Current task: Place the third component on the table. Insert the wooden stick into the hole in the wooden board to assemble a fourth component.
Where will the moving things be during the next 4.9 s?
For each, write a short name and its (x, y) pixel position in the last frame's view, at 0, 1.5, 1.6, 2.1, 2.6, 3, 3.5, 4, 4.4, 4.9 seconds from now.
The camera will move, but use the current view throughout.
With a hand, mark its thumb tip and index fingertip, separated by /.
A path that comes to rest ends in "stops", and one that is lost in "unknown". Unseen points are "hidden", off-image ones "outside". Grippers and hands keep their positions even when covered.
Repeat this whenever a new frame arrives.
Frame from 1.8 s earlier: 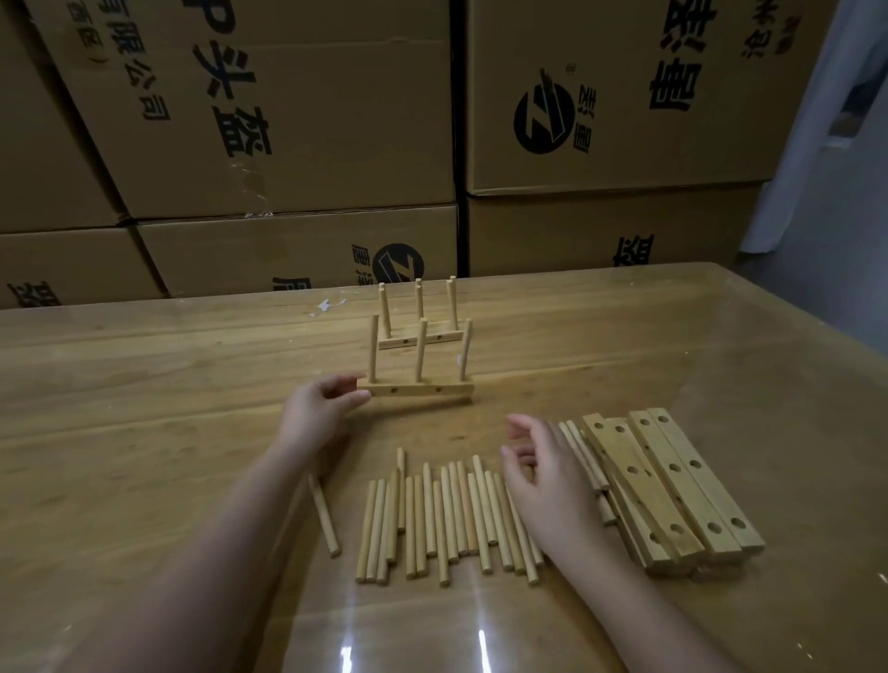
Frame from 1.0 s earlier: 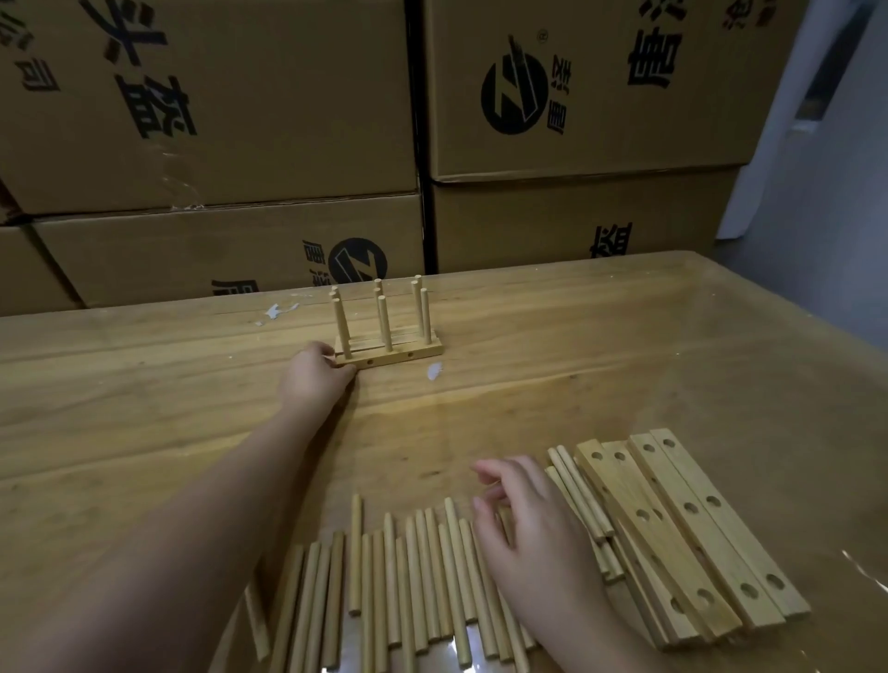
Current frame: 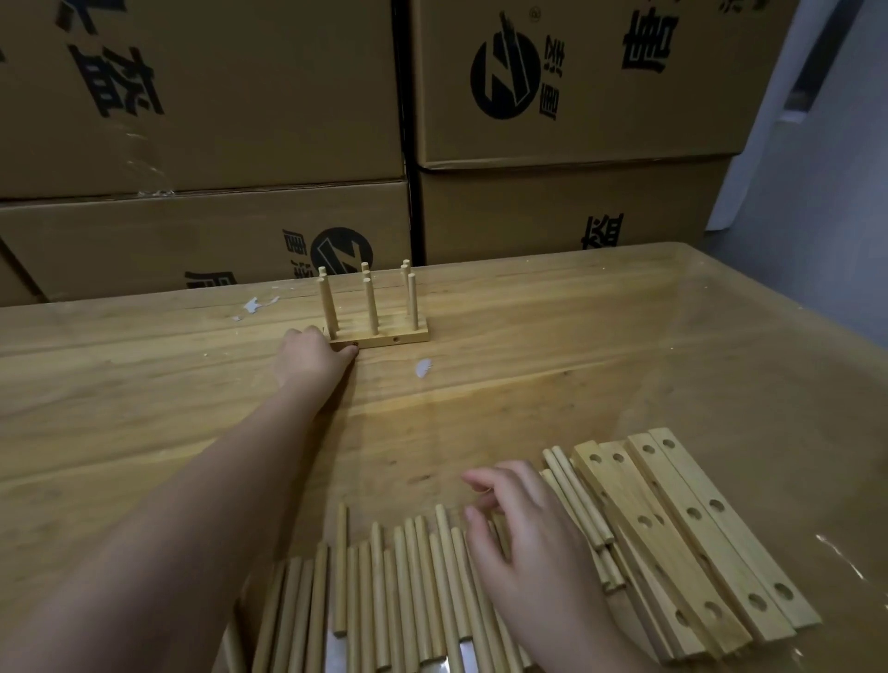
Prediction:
wooden board with holes: (660, 545) (475, 632) (422, 633) (315, 576) (274, 545) (277, 544) (278, 539) (328, 553) (335, 561) (334, 561)
wooden stick: hidden hidden hidden hidden hidden hidden (385, 601) (426, 488) (437, 475) (445, 480)
left hand: (353, 343)/(320, 346) (361, 539)/(397, 519) (359, 545)/(392, 522) (330, 536)/(370, 528) (283, 509)/(331, 495) (282, 507)/(331, 499) (283, 504)/(333, 485) (319, 523)/(357, 477) (330, 536)/(364, 480) (344, 540)/(372, 484)
right hand: (459, 506)/(448, 474) (448, 512)/(456, 451) (435, 529)/(450, 458) (425, 549)/(428, 469) outside/(371, 522) outside/(345, 640) (399, 614)/(364, 551) (468, 527)/(436, 509) (462, 503)/(444, 476) (474, 513)/(467, 485)

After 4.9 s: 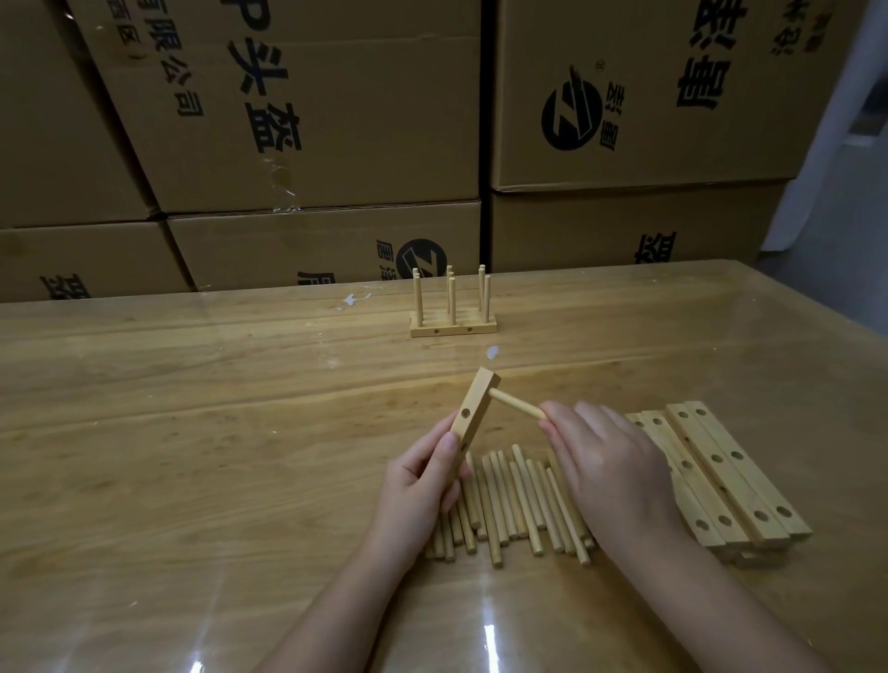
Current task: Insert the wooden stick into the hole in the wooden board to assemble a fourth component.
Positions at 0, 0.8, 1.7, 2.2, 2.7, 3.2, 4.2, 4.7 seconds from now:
wooden board with holes: (459, 438) (458, 449) (468, 457) (477, 460) (441, 436) (420, 430) (445, 464) (446, 467)
wooden stick: (526, 407) (530, 420) (531, 433) (535, 437) (517, 407) (427, 339) (507, 385) (504, 387)
wooden stick: hidden hidden hidden hidden hidden (538, 475) (491, 459) (489, 458)
left hand: (457, 440)/(474, 407) (463, 447)/(471, 413) (480, 457)/(485, 414) (493, 477)/(494, 419) (453, 442)/(455, 399) (419, 419)/(439, 409) (453, 465)/(471, 452) (453, 471)/(458, 459)
right hand: (547, 425)/(540, 414) (549, 426)/(530, 442) (526, 437)/(520, 421) (531, 433)/(529, 460) (583, 396)/(567, 372) (528, 465)/(533, 443) (495, 467)/(467, 439) (510, 477)/(481, 446)

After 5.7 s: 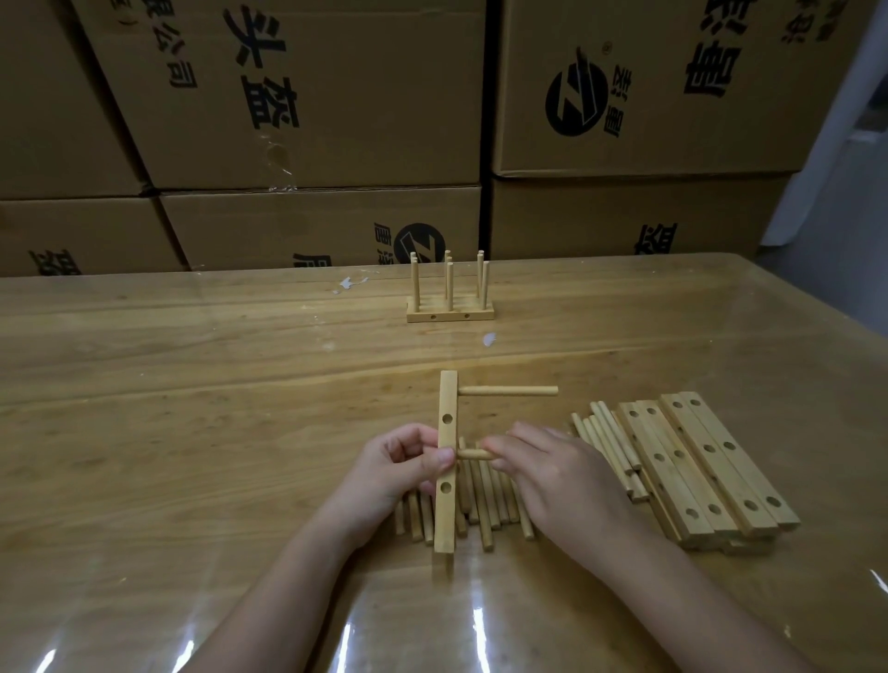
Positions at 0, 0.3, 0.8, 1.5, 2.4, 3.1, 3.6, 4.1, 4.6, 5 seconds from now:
wooden board with holes: (447, 459) (449, 462) (453, 463) (453, 456) (461, 467) (434, 436) (391, 417) stops
wooden stick: (508, 390) (514, 396) (521, 400) (528, 413) (538, 424) (498, 374) (415, 333) (420, 330) stops
wooden stick: (490, 455) (492, 460) (498, 464) (486, 460) (486, 471) (487, 429) (413, 370) (412, 370) (417, 370) (420, 371)
left hand: (450, 462)/(455, 458) (458, 461)/(460, 458) (467, 463)/(475, 447) (456, 436)/(475, 454) (467, 451)/(475, 478) (434, 412)/(469, 429) (383, 394)/(424, 403) stops
right hand: (502, 470)/(483, 453) (498, 466)/(478, 451) (494, 458)/(471, 443) (474, 464)/(490, 466) (481, 463)/(501, 496) (503, 441)/(502, 409) (485, 461)/(494, 420) (432, 537)/(428, 476) (434, 535)/(436, 488) (464, 556)/(452, 444)

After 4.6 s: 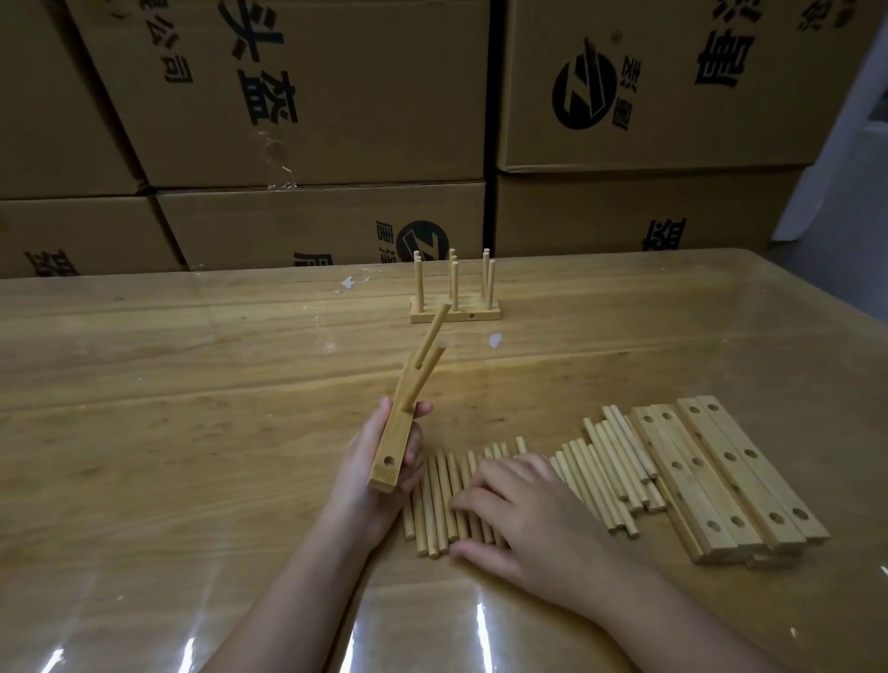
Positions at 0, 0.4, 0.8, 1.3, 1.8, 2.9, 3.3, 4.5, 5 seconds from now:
wooden board with holes: (397, 422) (396, 425) (399, 425) (411, 417) (420, 425) (420, 429) (420, 429) (410, 424) (411, 425)
wooden stick: (431, 334) (433, 336) (430, 336) (416, 326) (458, 344) (476, 364) (477, 365) (465, 366) (466, 364)
wooden stick: (423, 377) (426, 378) (426, 375) (437, 373) (467, 397) (479, 422) (479, 425) (468, 419) (468, 419)
wooden stick: hidden hidden (511, 504) (497, 457) (469, 486) (469, 490) (469, 493) (466, 483) (468, 484)
left hand: (393, 400)/(436, 410) (391, 400)/(434, 410) (391, 399)/(436, 408) (396, 400)/(433, 415) (406, 405)/(439, 414) stops
right hand: (444, 553)/(444, 501) (475, 576)/(461, 455) (473, 530)/(481, 514) (502, 472)/(488, 428) (477, 492)/(458, 469) (473, 495)/(454, 480) (470, 490)/(451, 477) (484, 486)/(477, 476) (486, 484)/(477, 481)

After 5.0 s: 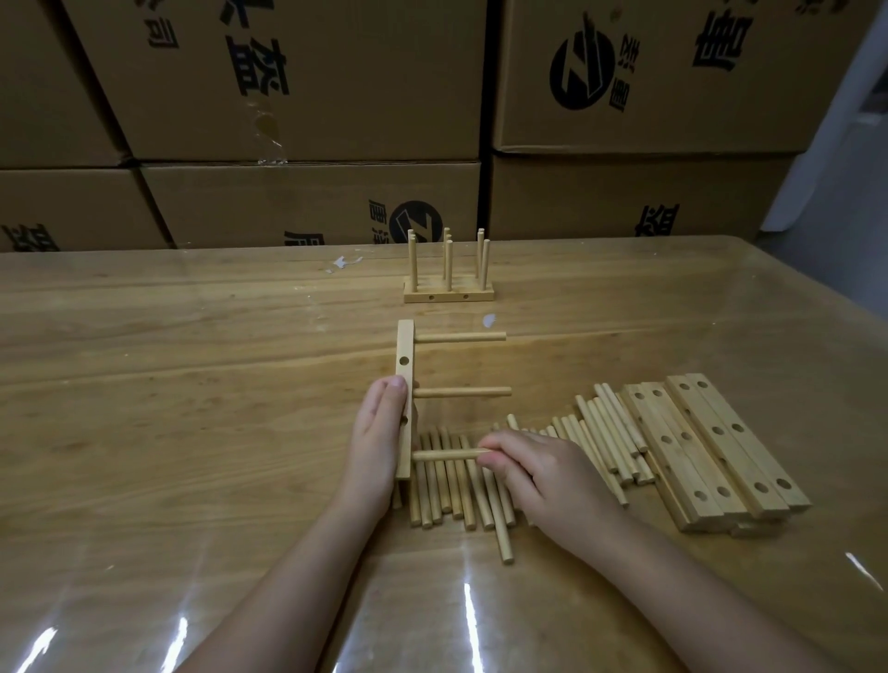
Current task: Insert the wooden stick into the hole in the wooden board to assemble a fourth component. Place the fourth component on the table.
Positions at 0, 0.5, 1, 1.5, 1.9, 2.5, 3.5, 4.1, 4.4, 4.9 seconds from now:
wooden board with holes: (405, 397) (403, 394) (423, 393) (455, 402) (460, 410) (439, 343) (449, 302) stops
wooden stick: (461, 336) (457, 332) (391, 309) (405, 335) (401, 359) (392, 313) (412, 271) stops
wooden stick: (462, 391) (460, 388) (448, 337) (466, 345) (460, 364) (436, 309) (449, 270) stops
wooden stick: (462, 454) (463, 449) (506, 362) (526, 357) (519, 370) (479, 305) (485, 269) stops
wooden board with holes: (726, 441) (726, 441) (726, 441) (726, 441) (726, 441) (726, 441) (726, 441) (726, 441) (726, 441) (747, 482)
left hand: (399, 377)/(423, 392) (396, 376)/(419, 385) (430, 392)/(421, 374) (403, 396)/(397, 367) (399, 411)/(394, 381) (404, 348)/(389, 330) (416, 306)/(406, 305) (418, 406)/(427, 401) (431, 425)/(442, 422) (442, 426)/(450, 427)
right hand: (480, 453)/(470, 451) (477, 450)/(461, 437) (485, 434)/(482, 397) (519, 410)/(514, 383) (512, 419)/(515, 378) (512, 418)/(502, 399) (513, 417)/(499, 410) (550, 421)/(546, 396) (616, 399)/(668, 376) (634, 391)/(654, 383)

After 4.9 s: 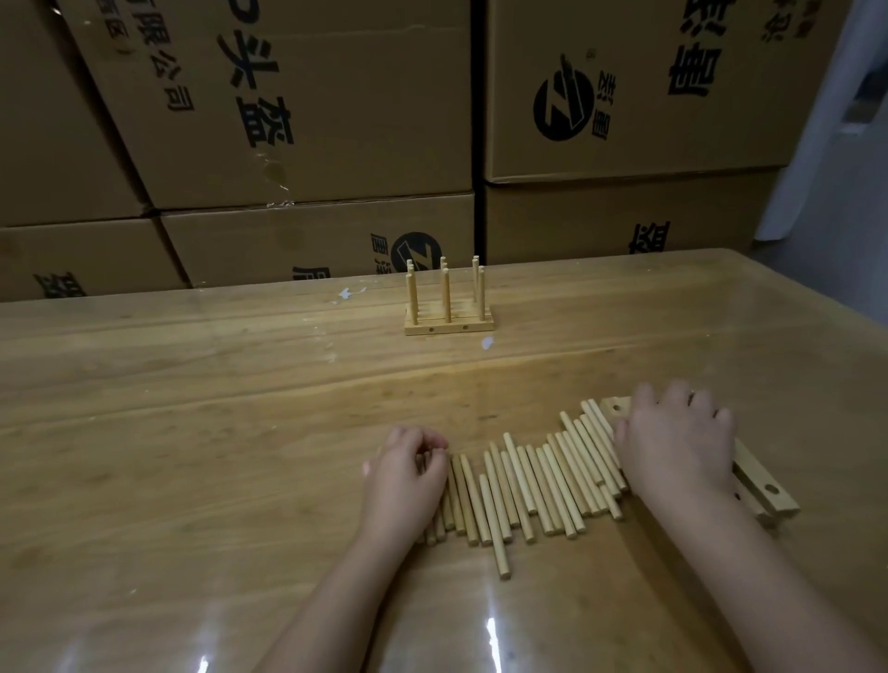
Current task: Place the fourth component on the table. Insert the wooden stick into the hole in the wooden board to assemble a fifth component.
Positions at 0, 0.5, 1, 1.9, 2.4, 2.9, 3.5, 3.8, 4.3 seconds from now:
wooden board with holes: (737, 491) (653, 451) (489, 472) (369, 424) (368, 424) (357, 424) (386, 418) (385, 422) (435, 437)
wooden stick: hidden hidden hidden hidden hidden hidden (447, 452) (431, 476) (503, 396)
left hand: (442, 448)/(449, 448) (454, 450)/(459, 448) (485, 462)/(493, 451) (366, 402)/(396, 400) (367, 404)/(396, 400) (356, 403)/(385, 397) (384, 401)/(407, 402) (386, 404)/(409, 404) (436, 422)/(463, 405)
right hand: (624, 407)/(644, 397) (637, 381)/(641, 362) (516, 421)/(523, 402) (426, 568)/(402, 496) (422, 573)/(407, 538) (419, 569)/(400, 565) (482, 451)/(471, 433) (452, 489)/(441, 469) (516, 426)/(507, 404)

